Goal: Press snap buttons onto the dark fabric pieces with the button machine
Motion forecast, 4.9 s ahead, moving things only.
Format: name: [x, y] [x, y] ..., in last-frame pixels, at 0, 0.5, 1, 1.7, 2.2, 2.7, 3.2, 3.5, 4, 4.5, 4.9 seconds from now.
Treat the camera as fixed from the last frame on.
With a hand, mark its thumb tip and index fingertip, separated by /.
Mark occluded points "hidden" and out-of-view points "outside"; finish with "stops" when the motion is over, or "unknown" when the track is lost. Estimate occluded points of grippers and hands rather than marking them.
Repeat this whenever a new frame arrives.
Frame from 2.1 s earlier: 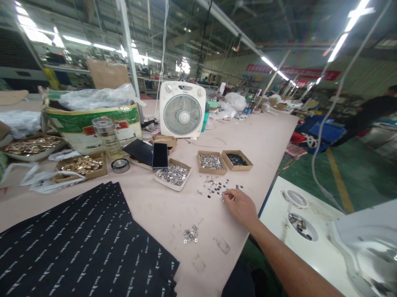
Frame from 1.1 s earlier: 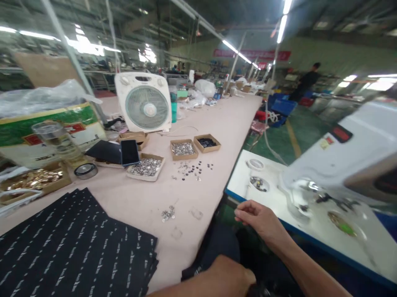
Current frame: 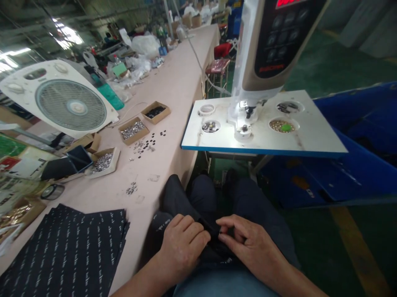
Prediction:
dark fabric piece with white lettering: [208, 238] [201, 240] [205, 247] [205, 236] [206, 237] [206, 237] [222, 240] [222, 252] [218, 266] [214, 267] [213, 269]
left hand: [205, 238]/[209, 239] [194, 237]/[199, 237] [197, 244]/[203, 240] [211, 226]/[208, 224] [205, 227]/[210, 221] [207, 235]/[209, 227] [209, 234]/[212, 231] [212, 248]/[218, 244] [207, 262]/[215, 254] [205, 268]/[212, 259] [204, 265]/[211, 258]
right hand: [223, 234]/[215, 224] [217, 250]/[204, 243] [219, 275]/[203, 274] [213, 215]/[204, 211] [208, 190]/[200, 189] [202, 183]/[194, 182] [224, 216]/[217, 211] [226, 237]/[219, 240] [221, 247]/[218, 250] [229, 250]/[218, 232] [226, 252]/[213, 238]

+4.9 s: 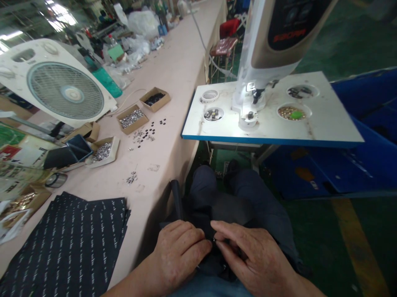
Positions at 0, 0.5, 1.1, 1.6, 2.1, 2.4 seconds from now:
dark fabric piece with white lettering: [212, 256] [212, 256] [214, 245] [216, 228] [215, 228] [220, 231]
left hand: [203, 252]/[211, 246] [199, 248]/[211, 246] [202, 242]/[208, 243] [220, 245]/[210, 240] [219, 244]/[209, 242] [221, 236]/[213, 236]
right hand: [226, 240]/[212, 227] [225, 240]/[210, 227] [220, 279]/[212, 226] [226, 234]/[206, 213] [223, 229]/[210, 208] [223, 218]/[212, 205]

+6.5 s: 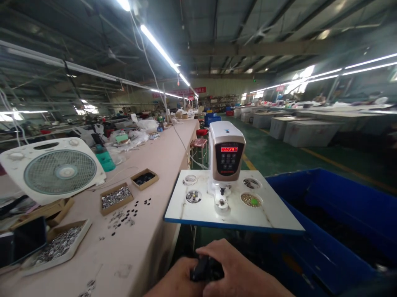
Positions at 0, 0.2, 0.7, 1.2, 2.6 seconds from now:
dark fabric piece with white lettering: [207, 271] [216, 277] [223, 249] [224, 233] [223, 234]
left hand: [212, 285]/[203, 287] [218, 277]/[205, 275] [228, 227]/[225, 228] [224, 205]/[222, 206] [223, 200]/[218, 204]
right hand: outside/[198, 255] [221, 280]/[226, 277] [229, 218]/[226, 227] [224, 201]/[226, 206] [224, 197]/[224, 200]

